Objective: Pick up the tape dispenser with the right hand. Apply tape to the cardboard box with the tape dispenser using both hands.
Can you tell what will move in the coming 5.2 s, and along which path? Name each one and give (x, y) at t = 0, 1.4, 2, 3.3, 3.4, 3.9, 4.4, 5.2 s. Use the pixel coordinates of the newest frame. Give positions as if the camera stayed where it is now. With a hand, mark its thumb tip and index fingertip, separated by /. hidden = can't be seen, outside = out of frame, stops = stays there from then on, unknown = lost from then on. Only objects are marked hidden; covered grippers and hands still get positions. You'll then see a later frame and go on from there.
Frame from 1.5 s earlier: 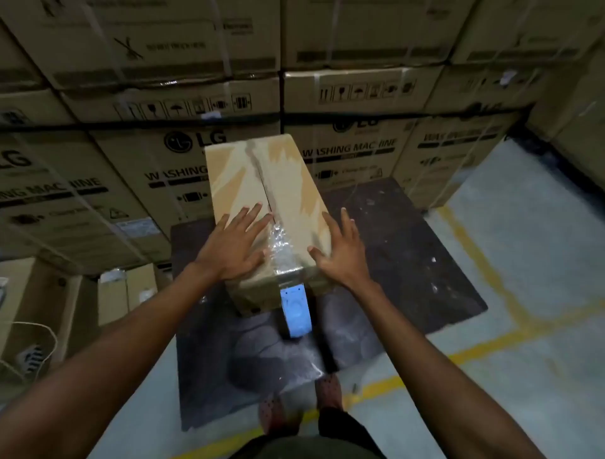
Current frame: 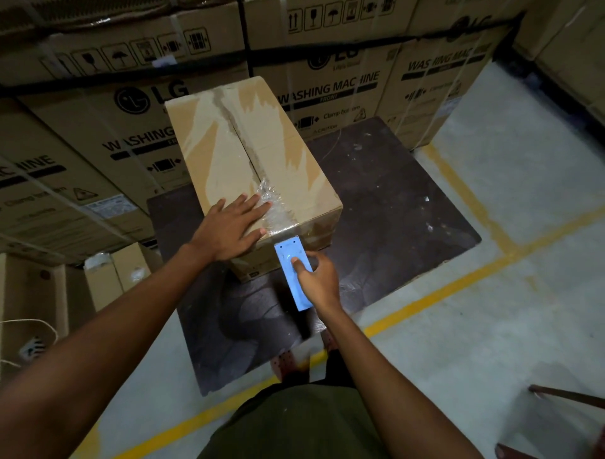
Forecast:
blue tape dispenser with clear tape roll: (294, 274) (295, 271) (295, 270) (312, 273) (316, 270) (307, 226) (296, 203) (286, 190)
left hand: (264, 228)/(268, 201) (264, 230)/(268, 202) (265, 230)/(269, 202) (277, 238)/(269, 201) (275, 234)/(267, 198) (273, 200)/(274, 175) (271, 177)/(271, 167) (262, 162)/(252, 133)
right hand: (294, 256)/(300, 256) (294, 249)/(298, 257) (294, 250)/(298, 254) (318, 259)/(313, 253) (317, 250)/(312, 254) (303, 205)/(302, 206) (297, 172)/(279, 200) (284, 151)/(276, 161)

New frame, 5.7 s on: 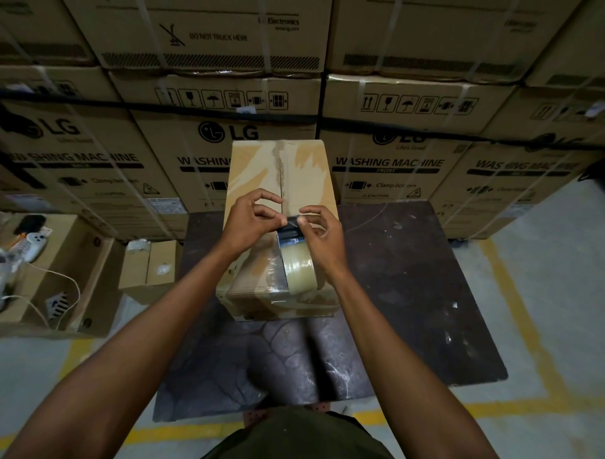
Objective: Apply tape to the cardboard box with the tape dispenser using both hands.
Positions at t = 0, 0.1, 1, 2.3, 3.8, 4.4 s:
left hand: (286, 223)/(281, 205) (287, 223)/(279, 205) (272, 248)/(276, 260) (301, 247)/(285, 274) (280, 213)/(283, 215) (281, 212)/(284, 212)
right hand: (301, 219)/(302, 213) (301, 216)/(300, 212) (304, 213)/(302, 216) (288, 219)/(296, 219) (289, 205)/(297, 198) (307, 210)/(309, 198)

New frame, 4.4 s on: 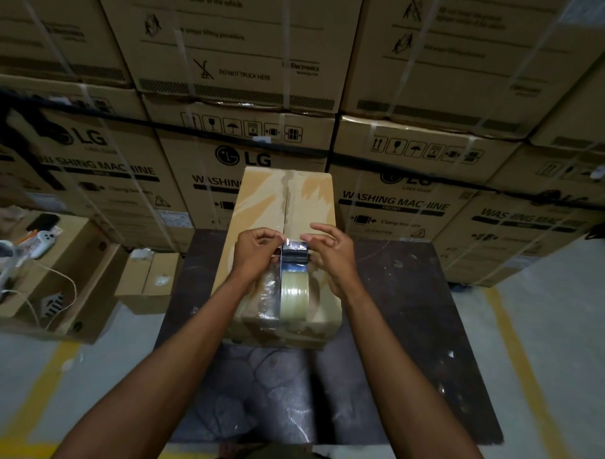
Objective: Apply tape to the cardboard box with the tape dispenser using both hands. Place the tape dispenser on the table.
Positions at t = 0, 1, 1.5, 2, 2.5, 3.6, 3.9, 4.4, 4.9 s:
blue tape dispenser with clear tape roll: (295, 281) (294, 278) (294, 279) (294, 278) (296, 276) (298, 277) (299, 277) (301, 273) (369, 276)
left hand: (281, 239)/(284, 240) (289, 232)/(291, 228) (284, 233)/(292, 234) (292, 236)/(292, 232) (295, 233)/(294, 231) (297, 228)/(298, 230) (298, 229)/(299, 231) (300, 226)/(302, 224) (324, 269)/(312, 240)
right hand: (306, 240)/(310, 229) (309, 238)/(308, 232) (310, 240)/(307, 235) (319, 233)/(313, 231) (311, 233)/(307, 236) (323, 237)/(314, 235) (316, 262)/(316, 267) (309, 266)/(326, 260) (382, 276)/(393, 269)

